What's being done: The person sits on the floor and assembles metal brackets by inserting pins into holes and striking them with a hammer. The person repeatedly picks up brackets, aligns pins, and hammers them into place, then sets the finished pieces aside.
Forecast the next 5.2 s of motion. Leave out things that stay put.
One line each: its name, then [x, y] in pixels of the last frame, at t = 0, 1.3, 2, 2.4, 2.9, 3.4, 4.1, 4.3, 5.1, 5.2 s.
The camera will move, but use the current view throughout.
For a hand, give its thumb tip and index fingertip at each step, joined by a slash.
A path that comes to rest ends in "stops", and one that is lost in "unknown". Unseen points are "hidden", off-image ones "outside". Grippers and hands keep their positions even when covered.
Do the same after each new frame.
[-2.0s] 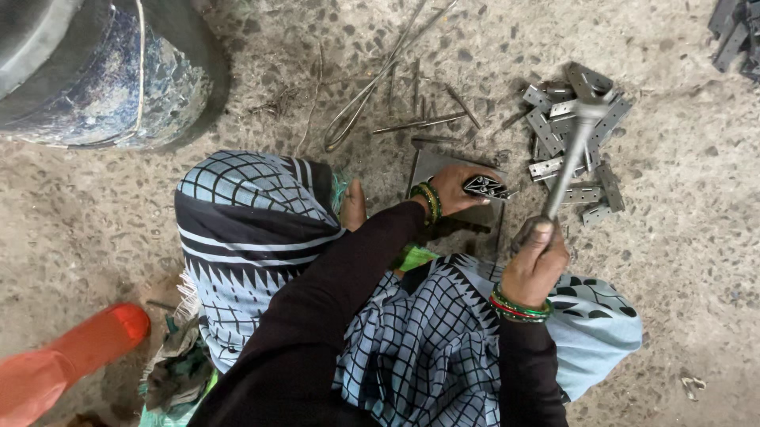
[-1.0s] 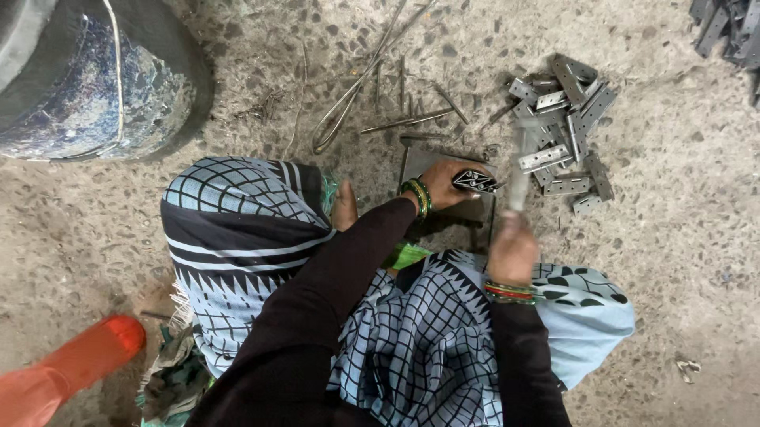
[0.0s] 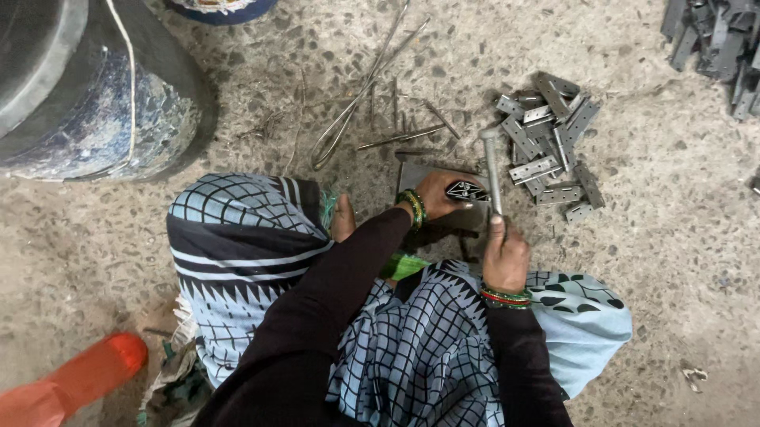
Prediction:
metal hammer: [494, 178] [503, 149] stops
stack of metal hinges: [467, 191] outside hidden hidden hidden hidden hidden hidden hidden hidden
steel anvil block: [442, 199] [442, 199] [458, 189] [447, 188] [432, 182] [454, 179] stops
bunch of steel hinges: [532, 170] hidden [550, 175] [497, 159] [460, 170] [448, 157] [420, 140] [418, 151] [429, 153] [434, 147]
steel hinge: hidden hidden hidden [543, 148] [543, 148] [543, 148] [534, 139] [481, 164] [478, 148] [468, 133]
left hand: [472, 204]/[481, 182] outside [462, 180]/[439, 157] [445, 150]/[440, 147] [435, 150]/[415, 153] [435, 137]/[440, 153] [437, 133]/[408, 145] [442, 140]/[411, 149] [451, 139]/[418, 150] [442, 132]/[416, 146]
right hand: [493, 217]/[491, 223] [554, 158]/[592, 159] [559, 143]/[551, 154] [483, 166]/[486, 165] [463, 173]/[466, 175] [476, 158]/[466, 172] [516, 173]/[527, 167] [489, 173]/[485, 181] [481, 161]/[475, 160] [464, 160]/[467, 156]

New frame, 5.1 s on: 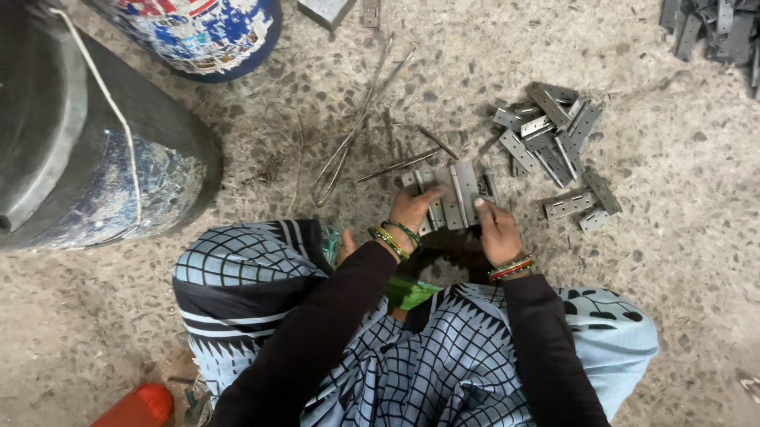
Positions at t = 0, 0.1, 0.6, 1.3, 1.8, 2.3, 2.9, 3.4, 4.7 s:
bunch of steel hinges: [423, 197] [426, 191] [420, 201] [405, 186] [391, 181] [408, 191] [423, 197] [427, 197] [426, 191]
steel hinge: [463, 195] [449, 182] hidden hidden hidden hidden hidden hidden hidden
dark steel hinge: [601, 191] [601, 191] [587, 179] [494, 174] [435, 157] [454, 196] [452, 194] hidden hidden
steel hinge: [569, 204] [569, 204] [569, 204] [569, 204] [569, 204] [569, 204] [569, 204] [569, 204] [504, 180]
left hand: [441, 182]/[415, 191] [432, 177]/[413, 187] [418, 185]/[419, 192] [417, 180]/[409, 199] [403, 173]/[404, 190] [441, 190]/[423, 210] [442, 192]/[418, 200] [446, 193]/[433, 214] [447, 190]/[427, 203]
right hand: [475, 199]/[472, 196] [456, 201]/[461, 195] [575, 185]/[598, 179] [490, 179]/[494, 168] [449, 170]/[453, 155] [464, 210]/[468, 191] [469, 203]/[463, 207] [498, 201]/[499, 188] [500, 209]/[495, 224]

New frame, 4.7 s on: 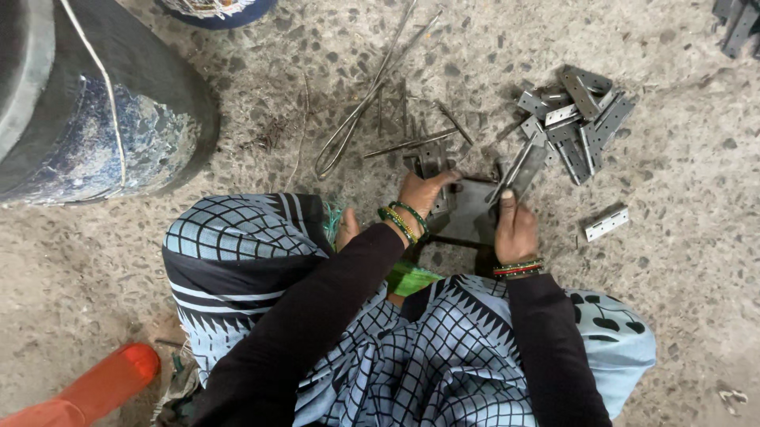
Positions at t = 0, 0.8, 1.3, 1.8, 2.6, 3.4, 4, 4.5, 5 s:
metal hammer: [509, 197] [509, 197] [509, 197] [509, 197] [509, 197] [509, 197] [509, 197] [506, 200] [671, 209]
bunch of steel hinges: [432, 172] [442, 169] [442, 164] [439, 165] [433, 178] [440, 178] [438, 178] [480, 190] [482, 193]
steel hinge: [518, 170] [485, 164] hidden hidden hidden hidden hidden hidden hidden
shiny steel hinge: [607, 223] [607, 223] [620, 205] [585, 182] [487, 185] [477, 184] [469, 191] hidden hidden
left hand: [455, 174]/[430, 183] [463, 168]/[455, 183] [456, 164]/[456, 167] [458, 161]/[457, 165] [461, 173]/[448, 187] [467, 177]/[446, 187] [461, 178]/[450, 186] [489, 211]/[491, 184] [487, 211]/[491, 182]
right hand: [508, 199]/[500, 215] [507, 189]/[501, 198] [597, 190]/[624, 187] [598, 179]/[585, 182] [492, 198]/[491, 195] [493, 195]/[486, 191] [479, 202]/[481, 187] [514, 225]/[533, 216] [624, 224]/[598, 217]

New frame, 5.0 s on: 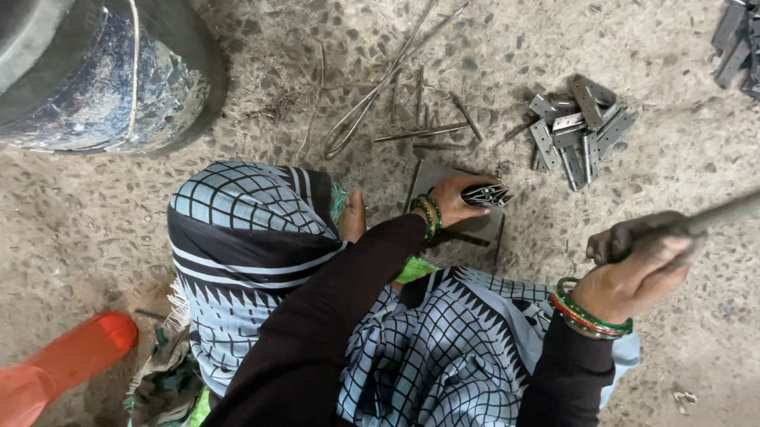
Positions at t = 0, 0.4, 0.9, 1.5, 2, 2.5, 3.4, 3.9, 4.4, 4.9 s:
metal hammer: [712, 219] [558, 182] [524, 184] [541, 194] [499, 200] [503, 243] [575, 182] stops
steel anvil block: [458, 209] [458, 209] [458, 209] [458, 209] [458, 209] [458, 209] [474, 194] [487, 200] [488, 199] [494, 200]
bunch of steel hinges: [486, 196] [489, 194] [488, 194] [490, 195] [458, 161] hidden hidden hidden hidden hidden
bunch of steel hinges: hidden hidden hidden hidden hidden hidden [588, 146] [585, 168] [518, 184] [470, 181]
left hand: [487, 214]/[496, 186] [490, 212]/[496, 183] [490, 210]/[496, 183] [487, 209]/[495, 183] [482, 156]/[472, 150] unknown
right hand: [630, 238]/[605, 229] [572, 241]/[552, 254] [534, 234]/[521, 251] [532, 232]/[525, 238] [529, 211]/[539, 219] [526, 228]/[537, 224] [574, 159]/[599, 149] [586, 173]/[589, 155] [515, 199]/[507, 194] [494, 188]/[485, 193]

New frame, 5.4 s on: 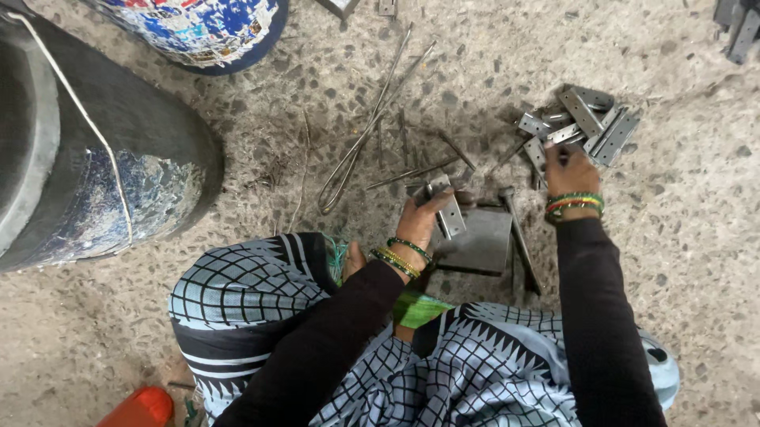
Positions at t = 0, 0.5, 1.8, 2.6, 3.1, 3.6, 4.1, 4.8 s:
bunch of steel hinges: [446, 208] [438, 203] [436, 194] [429, 197] [430, 198] [428, 198] [427, 199] [418, 191]
steel hinge: [563, 152] [547, 161] hidden hidden hidden hidden hidden hidden
steel hinge: hidden hidden [553, 178] [475, 219] [473, 219] [462, 208] [471, 211] hidden
steel hinge: hidden hidden [526, 140] [526, 140] [526, 140] [526, 140] [526, 140] [516, 120]
left hand: [449, 195]/[445, 194] [455, 194]/[431, 191] [457, 203]/[452, 203] [468, 214]/[441, 209] [470, 212]/[437, 208] [466, 215]/[449, 217] [451, 200]/[419, 205] [439, 191]/[432, 200]
right hand: [544, 155]/[555, 163] [555, 168]/[552, 174] [544, 205]/[540, 189] [487, 227]/[478, 239] [484, 224]/[472, 229] [477, 227]/[471, 219] [489, 215]/[486, 224] [508, 140]/[542, 120]

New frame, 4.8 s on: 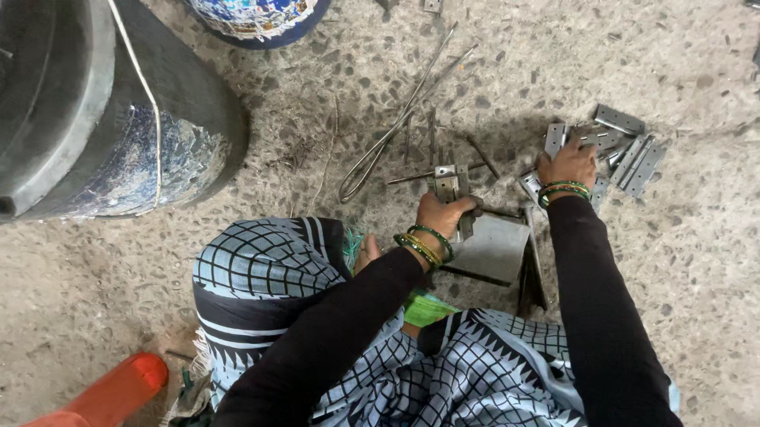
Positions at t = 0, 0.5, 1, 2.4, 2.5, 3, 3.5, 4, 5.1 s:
bunch of steel hinges: [451, 196] [455, 208] [450, 211] [459, 209] [461, 210] [468, 211] [464, 202] [465, 192] [462, 210]
steel hinge: [556, 140] [510, 233] [511, 220] hidden hidden hidden hidden hidden hidden
steel hinge: [533, 186] [533, 186] [533, 186] [525, 221] [510, 233] [493, 223] [503, 203] hidden hidden
dark steel hinge: [574, 191] [574, 191] [574, 191] [574, 191] [574, 191] [574, 191] [574, 191] [567, 172] [514, 234]
left hand: [474, 200]/[463, 207] [485, 207]/[469, 214] [489, 217]/[459, 224] [488, 213]/[463, 219] [491, 217]/[467, 226] [496, 226]/[473, 230] [483, 210]/[469, 208] [474, 193]/[474, 183] [486, 207]/[477, 206]
right hand: [543, 159]/[582, 145] [527, 237]/[536, 226] [508, 244]/[511, 239] [530, 242]/[524, 243] [521, 239]/[516, 245] [512, 239]/[508, 240] [515, 219]/[520, 220] [559, 190]/[583, 172] [530, 242]/[528, 243]

